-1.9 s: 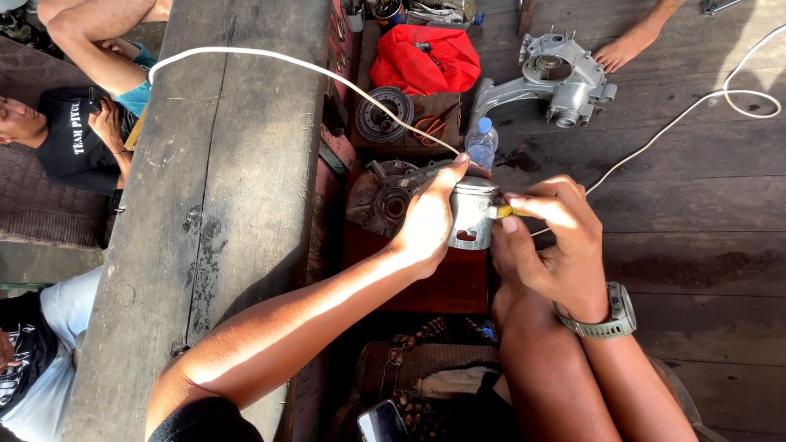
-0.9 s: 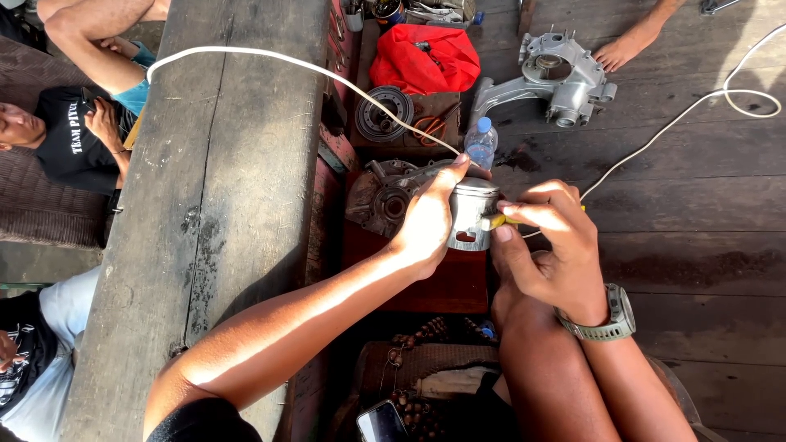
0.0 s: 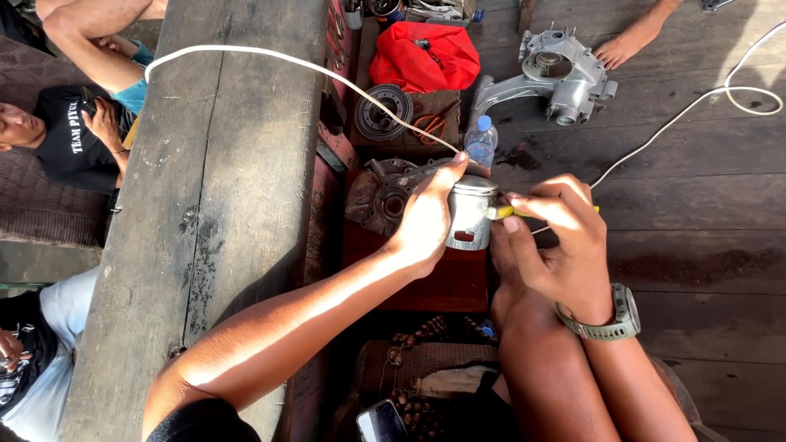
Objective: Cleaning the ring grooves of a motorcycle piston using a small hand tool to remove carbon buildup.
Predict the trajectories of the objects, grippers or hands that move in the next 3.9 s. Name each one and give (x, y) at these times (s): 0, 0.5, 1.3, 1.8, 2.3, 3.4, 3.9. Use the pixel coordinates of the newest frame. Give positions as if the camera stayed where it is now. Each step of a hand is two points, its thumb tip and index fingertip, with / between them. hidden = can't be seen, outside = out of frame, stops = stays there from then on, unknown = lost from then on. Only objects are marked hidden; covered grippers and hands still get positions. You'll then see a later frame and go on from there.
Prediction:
right hand: (511, 214)/(512, 202) (506, 222)/(504, 207) (500, 225)/(501, 213) (504, 224)/(503, 211) (494, 233)/(493, 220) (504, 225)/(504, 211) (508, 222)/(505, 209)

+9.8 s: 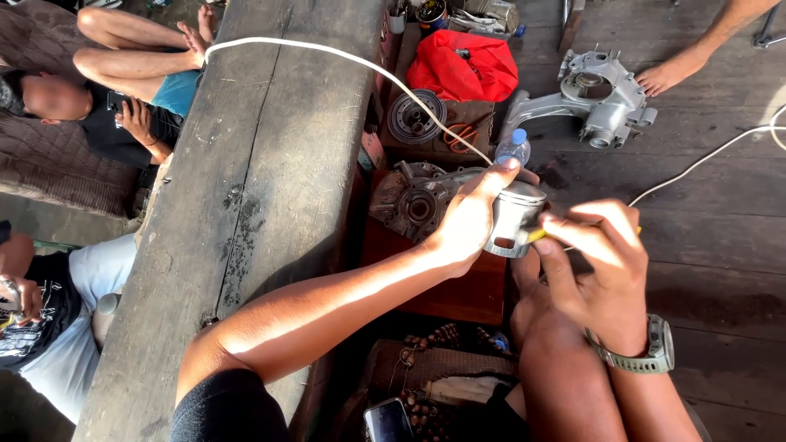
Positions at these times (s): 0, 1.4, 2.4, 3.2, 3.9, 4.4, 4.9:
left hand: (510, 163)/(535, 184) (510, 163)/(536, 184) (523, 169)/(547, 185) stops
right hand: (542, 238)/(543, 221) (555, 229)/(557, 214) (550, 231)/(557, 221) (541, 236)/(548, 220) (549, 230)/(554, 213) (547, 230)/(551, 214) (541, 236)/(548, 220)

